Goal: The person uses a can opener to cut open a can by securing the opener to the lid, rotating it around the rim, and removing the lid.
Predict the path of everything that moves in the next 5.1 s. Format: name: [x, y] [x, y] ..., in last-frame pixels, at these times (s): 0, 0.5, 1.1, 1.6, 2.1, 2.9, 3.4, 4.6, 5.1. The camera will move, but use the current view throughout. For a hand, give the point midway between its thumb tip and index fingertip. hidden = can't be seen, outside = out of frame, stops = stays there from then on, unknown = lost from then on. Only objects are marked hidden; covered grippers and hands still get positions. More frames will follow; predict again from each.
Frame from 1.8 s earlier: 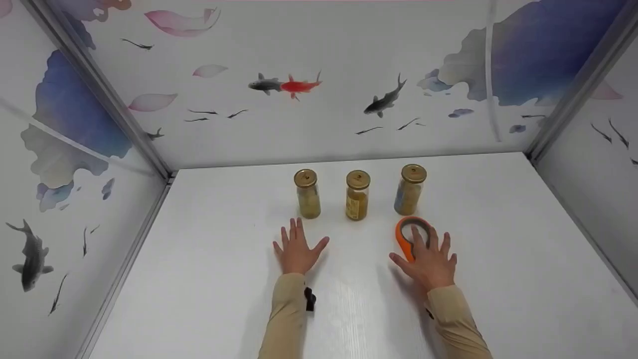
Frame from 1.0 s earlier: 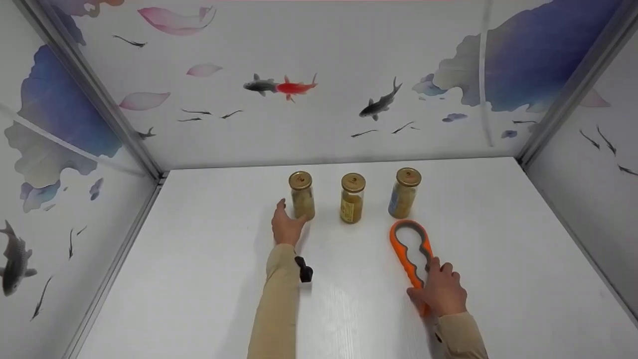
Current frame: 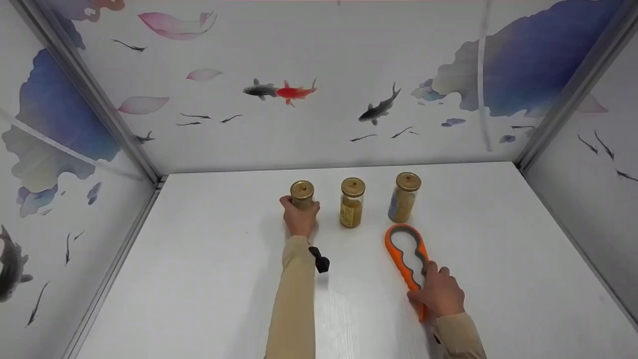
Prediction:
orange and gray jar opener: [411, 266] [414, 261] [422, 258] [418, 257] [415, 242] [381, 223] [360, 227] [360, 234] [358, 236]
glass jar with pale yellow contents: [303, 207] [302, 212] [303, 222] [303, 226] [316, 233] [340, 243] [353, 251] [359, 257] [357, 260]
gold metal jar lid: [302, 189] [300, 195] [301, 204] [301, 209] [315, 215] [342, 224] [354, 232] [360, 236] [358, 237]
left hand: [312, 200] [310, 204] [313, 213] [314, 217] [329, 223] [356, 233] [366, 241] [374, 248] [372, 249]
right hand: [423, 283] [429, 277] [442, 273] [437, 269] [438, 256] [412, 234] [391, 235] [403, 247] [400, 245]

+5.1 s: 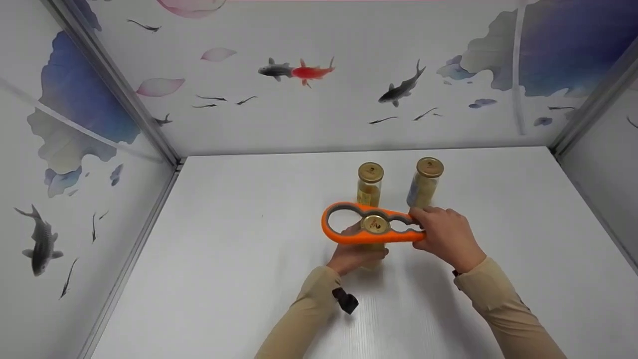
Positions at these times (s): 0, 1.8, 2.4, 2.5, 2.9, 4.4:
orange and gray jar opener: [375, 224] [377, 242] [400, 223] [405, 221] [414, 221] [423, 230]
glass jar with pale yellow contents: [373, 247] [377, 259] [364, 255] [362, 254] [356, 245] [327, 217]
gold metal jar lid: [375, 224] [381, 237] [402, 222] [408, 220] [416, 222] [424, 232]
left hand: [389, 237] [395, 248] [383, 255] [381, 254] [374, 247] [343, 215]
right hand: [419, 234] [416, 223] [440, 220] [446, 220] [458, 225] [466, 239]

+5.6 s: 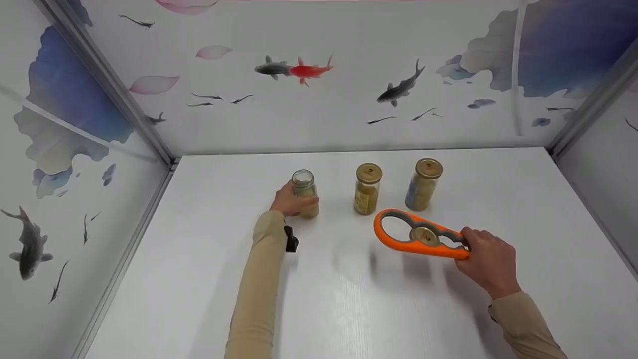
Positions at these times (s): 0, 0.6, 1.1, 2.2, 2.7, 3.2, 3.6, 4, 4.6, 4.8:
orange and gray jar opener: [423, 235] [423, 242] [418, 243] [400, 246] [393, 244] [387, 246] [387, 249] [383, 246] [381, 242] [382, 241]
gold metal jar lid: [425, 237] [424, 243] [420, 245] [402, 246] [395, 245] [389, 247] [389, 249] [385, 246] [382, 241] [381, 241]
left hand: [316, 192] [308, 193] [302, 213] [358, 237] [399, 242] [399, 244] [388, 233] [384, 231] [383, 229] [387, 231]
right hand: [465, 248] [465, 254] [462, 255] [444, 255] [435, 255] [429, 256] [428, 257] [422, 254] [417, 249] [419, 248]

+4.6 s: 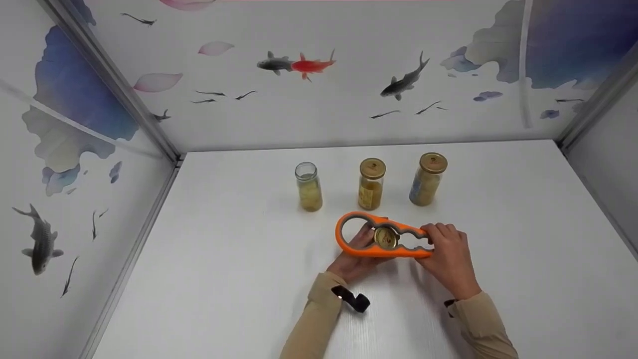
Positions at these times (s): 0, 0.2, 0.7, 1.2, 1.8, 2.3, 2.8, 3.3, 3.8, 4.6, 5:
orange and gray jar opener: [385, 237] [386, 236] [391, 233] [397, 234] [403, 238] [401, 242] [401, 244] [402, 244] [408, 244] [418, 237] [426, 237]
gold metal jar lid: [386, 236] [385, 236] [367, 232] [349, 232] [333, 225] [315, 223] [303, 220] stops
left hand: [386, 224] [391, 227] [371, 226] [355, 224] [339, 221] [324, 219] [317, 220] [318, 223] [323, 222] [353, 211] [362, 204]
right hand: [421, 244] [423, 243] [429, 245] [434, 249] [439, 253] [437, 256] [438, 258] [438, 259] [443, 259] [456, 258] [462, 259]

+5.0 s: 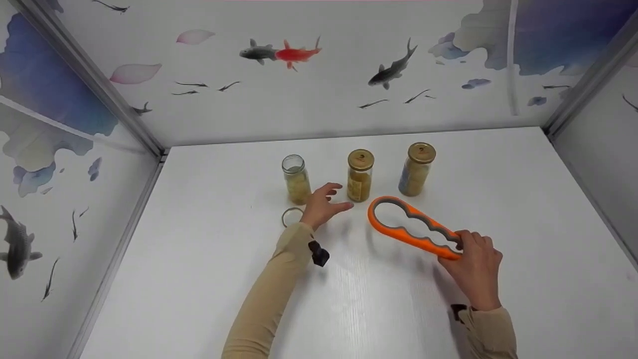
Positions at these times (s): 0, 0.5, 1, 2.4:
orange and gray jar opener: [415, 227] [419, 226] [412, 226] [419, 196]
glass jar with yellow label: [359, 179] [359, 179] [360, 178] [350, 194]
gold metal jar lid: [361, 160] [361, 160] [361, 159] [351, 174]
left hand: [351, 196] [360, 184] [367, 176] [361, 189]
right hand: [451, 248] [454, 247] [448, 246] [456, 215]

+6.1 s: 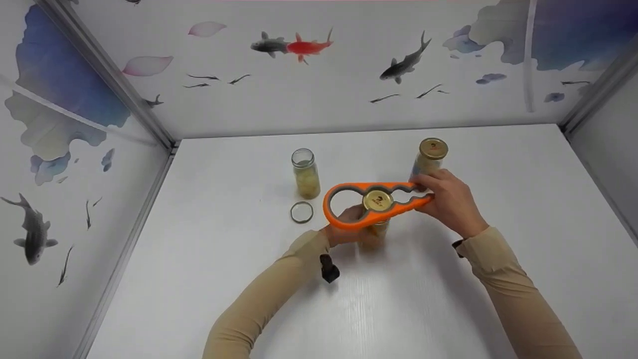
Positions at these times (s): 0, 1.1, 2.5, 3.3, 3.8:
orange and gray jar opener: [378, 202] [398, 174] [406, 179] [404, 189] [398, 195]
glass jar with yellow label: [374, 225] [361, 208] [363, 182] [364, 175] [362, 174]
gold metal jar lid: [377, 200] [396, 175] [406, 180] [403, 190] [396, 196]
left hand: [395, 215] [372, 204] [376, 179] [366, 173] [358, 185]
right hand: [417, 196] [436, 193] [442, 203] [440, 212] [434, 217]

